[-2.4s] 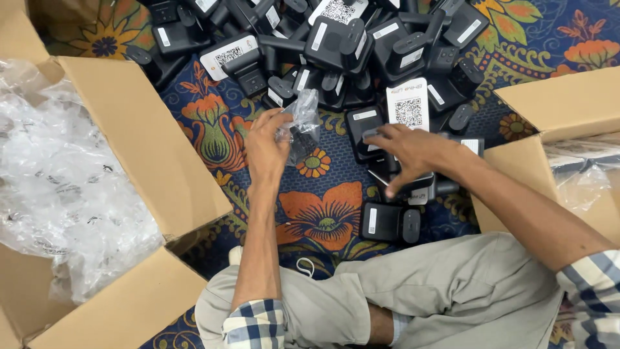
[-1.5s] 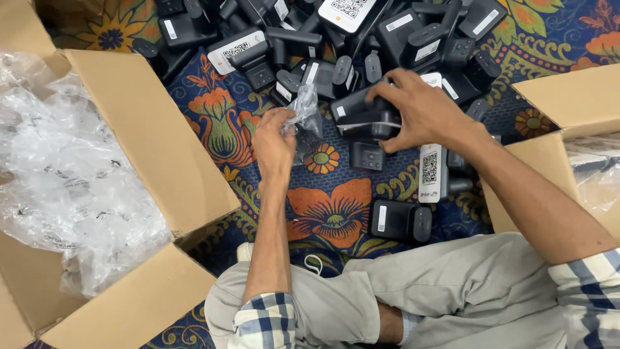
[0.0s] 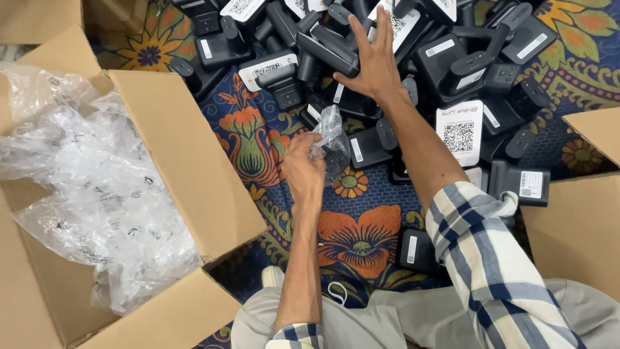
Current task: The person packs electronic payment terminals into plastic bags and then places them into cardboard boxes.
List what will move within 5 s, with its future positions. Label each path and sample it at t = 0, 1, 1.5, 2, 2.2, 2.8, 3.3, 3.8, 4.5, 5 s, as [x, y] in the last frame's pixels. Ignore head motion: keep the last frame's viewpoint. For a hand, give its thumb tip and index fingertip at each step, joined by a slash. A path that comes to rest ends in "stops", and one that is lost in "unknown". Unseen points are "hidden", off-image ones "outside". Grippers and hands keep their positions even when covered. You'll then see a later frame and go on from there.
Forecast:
black QR payment terminal: [332, 160] [343, 180] [344, 189] [326, 178] [334, 176] [340, 177] [331, 177] [327, 185] [335, 179] [334, 172]
clear plastic bag: [330, 138] [346, 159] [353, 175] [328, 164] [335, 163] [343, 168] [333, 166] [330, 172] [345, 165] [344, 161]
black QR payment terminal: [325, 53] [310, 88] stops
left hand: [315, 148]/[317, 136] [327, 161]/[332, 147] [335, 172]/[344, 162] [305, 157]/[302, 151] [310, 152]/[308, 149] [327, 167]/[308, 189] [308, 163]/[296, 165] [321, 161]/[305, 154] [329, 187]/[327, 179] [319, 176]/[313, 149]
right hand: [337, 77]/[354, 17] [416, 163]/[406, 135] [379, 180]/[384, 135] [345, 157]/[345, 147] [352, 146]/[352, 138] [364, 135]/[358, 131] [355, 144]/[359, 130] [329, 177]/[333, 165] [349, 157]/[351, 149] [350, 154]/[348, 147]

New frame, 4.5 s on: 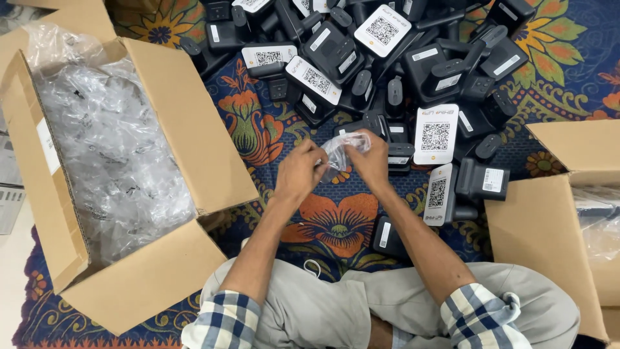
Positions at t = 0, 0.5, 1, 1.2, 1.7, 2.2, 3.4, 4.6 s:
black QR payment terminal: [331, 163] [331, 158] [328, 155] [328, 151] [331, 154] stops
left hand: [326, 167]/[324, 161] [317, 159]/[315, 134] [318, 154]/[319, 148] [322, 164]/[327, 149] [317, 160]/[324, 154] [323, 165]/[332, 155] [335, 158]/[322, 138] [322, 157]/[319, 139]
right hand: [345, 145]/[348, 139] [346, 143]/[346, 137] [346, 146]/[345, 139] [347, 146]/[346, 140] [346, 151]/[340, 146] [351, 149]/[335, 147] [341, 155]/[354, 139] [333, 158]/[348, 140]

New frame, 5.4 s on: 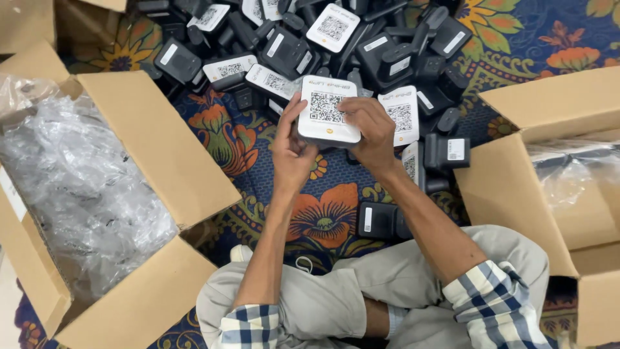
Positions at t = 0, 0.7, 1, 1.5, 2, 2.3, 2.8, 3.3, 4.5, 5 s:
black QR payment terminal: [327, 111] [531, 114] outside outside [616, 163] [598, 154] [598, 146] [608, 146] outside hidden
clear plastic bag: [327, 113] [530, 114] outside outside [601, 166] [582, 160] [583, 159] [597, 159] outside hidden
black QR payment terminal: hidden hidden hidden hidden hidden hidden hidden hidden [346, 135] [329, 136]
left hand: [318, 144]/[307, 102] [472, 132]/[437, 95] [605, 146]/[585, 110] [575, 200]/[589, 166] [532, 209]/[552, 179] [512, 214]/[526, 187] [534, 197]/[528, 199] [554, 199]/[547, 199] [380, 158]/[383, 150] [332, 159]/[324, 137]
right hand: [335, 125]/[349, 119] [487, 139]/[481, 120] [617, 154]/outside outside [605, 167]/[609, 153] [597, 158]/[598, 150] [603, 159]/[610, 155] [613, 174]/[613, 154] [379, 136]/[377, 131] [339, 138]/[340, 120]

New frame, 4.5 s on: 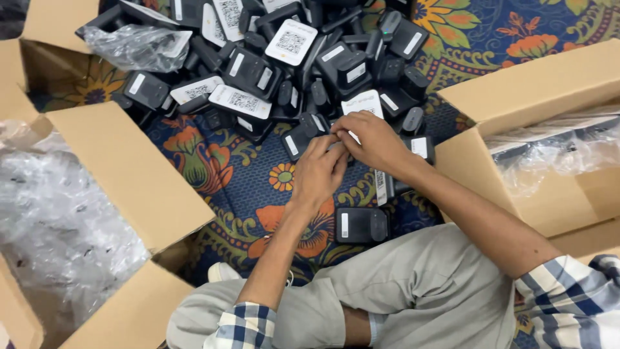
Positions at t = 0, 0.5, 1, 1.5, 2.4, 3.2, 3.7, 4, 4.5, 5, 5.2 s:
black QR payment terminal: [304, 138] [284, 139] [280, 143] [276, 154] [220, 173] [221, 195] [257, 180] [261, 175] [264, 174] [252, 171] [252, 171]
clear plastic bag: hidden hidden hidden hidden hidden hidden [65, 214] [64, 185] [72, 165] [234, 118] [259, 133]
left hand: [343, 157]/[345, 148] [300, 162]/[291, 142] [295, 161]/[284, 147] [295, 174]/[268, 161] [239, 174]/[212, 143] [109, 205]/[64, 197] [70, 206]/[64, 199] [49, 188]/[45, 183] [29, 187]/[44, 189] [217, 141]/[227, 145] [244, 142]/[256, 145]
right hand: [340, 135]/[338, 131] [307, 141]/[306, 124] [306, 157]/[303, 131] [303, 150]/[303, 129] [256, 176]/[260, 155] [256, 206]/[248, 180] [280, 193]/[277, 169] [284, 191]/[283, 164] [295, 184]/[293, 160] [286, 133]/[284, 121] [279, 141]/[282, 118]

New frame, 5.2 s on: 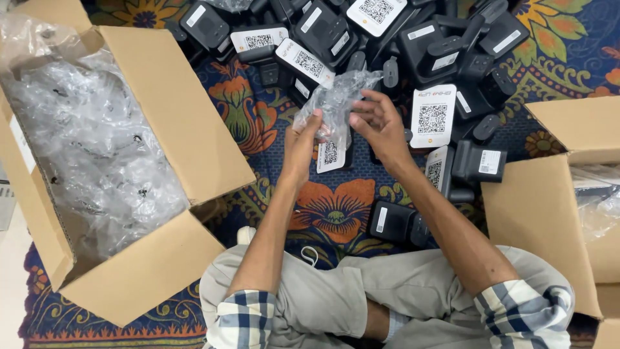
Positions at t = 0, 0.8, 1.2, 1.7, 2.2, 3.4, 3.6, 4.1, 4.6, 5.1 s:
black QR payment terminal: [333, 152] [333, 152] [333, 152] [333, 152] [333, 152] [333, 152] [333, 152] [333, 152] [333, 148] [355, 120]
clear plastic bag: [334, 105] [324, 110] [329, 112] [326, 115] [339, 118] [332, 124] [343, 124] [334, 132] [306, 115] [300, 114]
left hand: [316, 112]/[326, 117] [327, 126]/[318, 129] [319, 120]/[310, 126] [320, 123]/[319, 116] [308, 122]/[309, 109] [305, 116]/[304, 116] [319, 127]/[316, 121] [304, 119]/[308, 121] [276, 118]/[283, 115] [278, 112]/[285, 110]
right hand: [355, 119]/[362, 93] [353, 116]/[348, 118] [356, 119]/[353, 114] [346, 119]/[362, 96] [374, 101]/[361, 109] [347, 132]/[358, 125] [360, 121]/[370, 116] [354, 121]/[359, 110] [334, 143]/[356, 124] [367, 119]/[367, 109]

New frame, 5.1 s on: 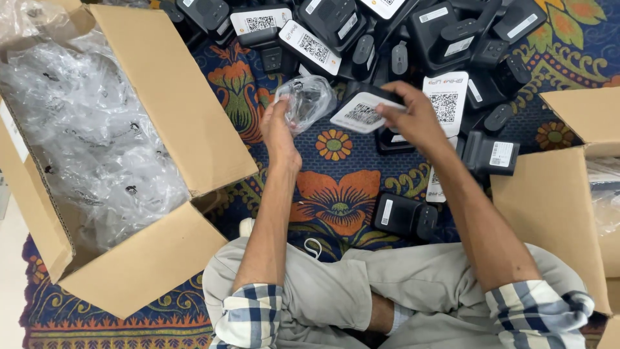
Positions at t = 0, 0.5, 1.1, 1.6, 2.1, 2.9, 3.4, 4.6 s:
black QR payment terminal: [366, 111] [360, 133] [378, 119] [374, 106] [348, 98] [338, 115] [342, 110] [351, 127]
clear plastic bag: [306, 103] [332, 107] [338, 126] [334, 110] [341, 141] [335, 146] [342, 140] [352, 123]
left hand: [283, 100]/[291, 97] [299, 101]/[318, 104] [342, 116]/[344, 101] [359, 133]/[334, 87] [336, 115]/[331, 106] [321, 125]/[317, 114] [331, 125]/[314, 91] [329, 102]/[331, 83]
right hand: [377, 108]/[376, 98] [387, 131]/[374, 115] [401, 100]/[395, 83] [395, 87]/[398, 67] [353, 117]/[355, 109] [351, 129]/[350, 116] [359, 122]/[352, 112] [376, 96]/[380, 100]

